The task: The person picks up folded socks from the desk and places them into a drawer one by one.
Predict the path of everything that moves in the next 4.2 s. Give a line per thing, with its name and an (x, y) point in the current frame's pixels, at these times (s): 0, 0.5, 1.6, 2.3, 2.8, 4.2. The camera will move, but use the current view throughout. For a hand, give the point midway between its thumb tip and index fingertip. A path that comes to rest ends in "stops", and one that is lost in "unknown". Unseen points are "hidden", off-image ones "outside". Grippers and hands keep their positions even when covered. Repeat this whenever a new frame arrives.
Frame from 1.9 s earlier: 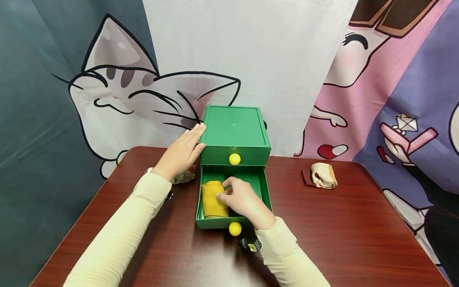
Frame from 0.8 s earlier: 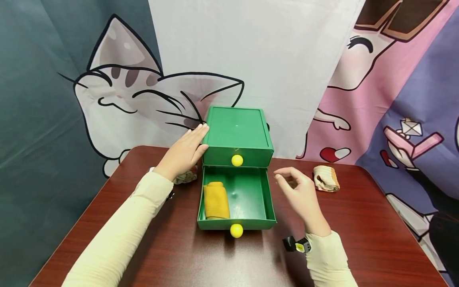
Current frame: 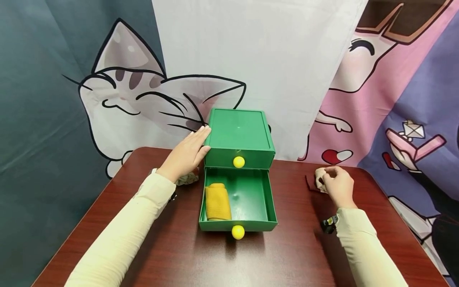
cream sock with orange stripes: (322, 179) (326, 180) (317, 179) (315, 178) (312, 173) (269, 180)
right hand: (328, 173) (335, 178) (322, 179) (320, 178) (317, 174) (277, 179)

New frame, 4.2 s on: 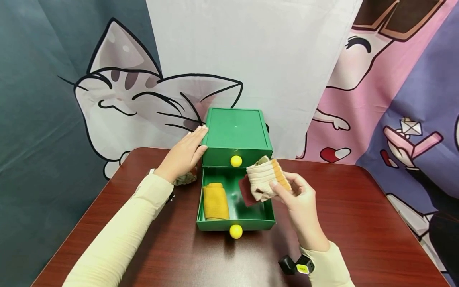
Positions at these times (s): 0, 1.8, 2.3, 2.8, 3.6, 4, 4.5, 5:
yellow folded sock: (216, 201) (216, 201) (216, 201) (216, 201) (216, 201) (215, 198) (216, 185) (217, 176)
cream sock with orange stripes: (265, 179) (243, 199) (243, 200) (245, 200) (245, 200) (246, 197) (246, 184) (246, 176)
green drawer with yellow knob: (236, 210) (236, 210) (236, 210) (236, 210) (236, 210) (235, 208) (235, 196) (235, 187)
right hand: (274, 179) (252, 196) (252, 193) (250, 211) (234, 244) (234, 239) (234, 222) (234, 208)

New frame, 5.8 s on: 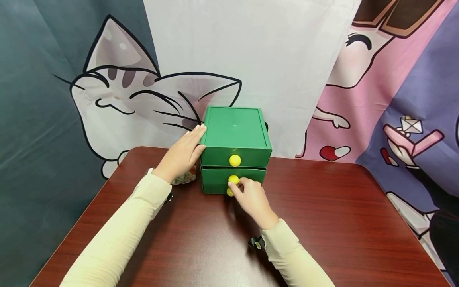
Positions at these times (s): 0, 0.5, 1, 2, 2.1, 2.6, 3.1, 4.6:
green drawer with yellow knob: (230, 189) (230, 189) (230, 189) (230, 189) (230, 189) (230, 189) (230, 189) (232, 202)
left hand: (205, 137) (204, 137) (205, 137) (200, 148) (202, 154) (218, 185) (224, 197) (232, 215)
right hand: (232, 189) (231, 186) (243, 177) (266, 149) (265, 148) (265, 144) stops

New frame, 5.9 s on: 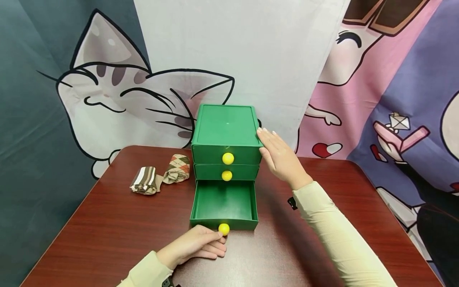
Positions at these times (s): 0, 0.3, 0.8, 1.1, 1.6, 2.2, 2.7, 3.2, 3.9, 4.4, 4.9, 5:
brown and white striped sock: (146, 181) (146, 181) (146, 181) (146, 181) (146, 181) (154, 181) (152, 184) (148, 184) (172, 182) (198, 191) (224, 195) (228, 196)
left hand: (224, 241) (223, 242) (188, 183) (158, 165) (133, 170) (139, 176) (142, 181) (141, 180) (167, 177) (194, 185) (221, 192) (225, 193)

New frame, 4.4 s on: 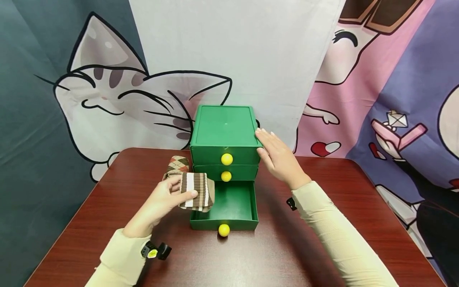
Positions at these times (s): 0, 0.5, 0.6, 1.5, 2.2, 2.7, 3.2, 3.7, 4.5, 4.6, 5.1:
brown and white striped sock: (196, 191) (223, 196) (227, 197) (240, 202) stops
left hand: (193, 186) (221, 193) (224, 193) (235, 198) (230, 205) (214, 191) (180, 171) (161, 168) (171, 172) (173, 173) (176, 178)

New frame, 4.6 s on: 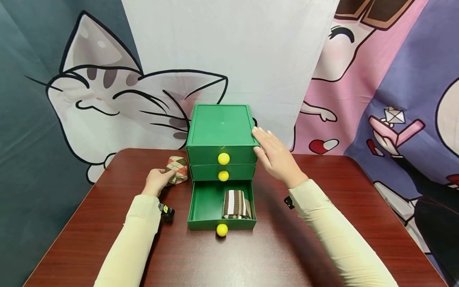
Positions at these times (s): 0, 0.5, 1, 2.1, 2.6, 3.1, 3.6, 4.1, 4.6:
beige argyle sock: (177, 170) (178, 172) (178, 173) (176, 173) (176, 175) (183, 183) (200, 187) (207, 192) (212, 198)
left hand: (170, 173) (173, 179) (173, 177) (167, 172) (169, 174) (179, 182) (195, 184) (201, 188) (205, 195)

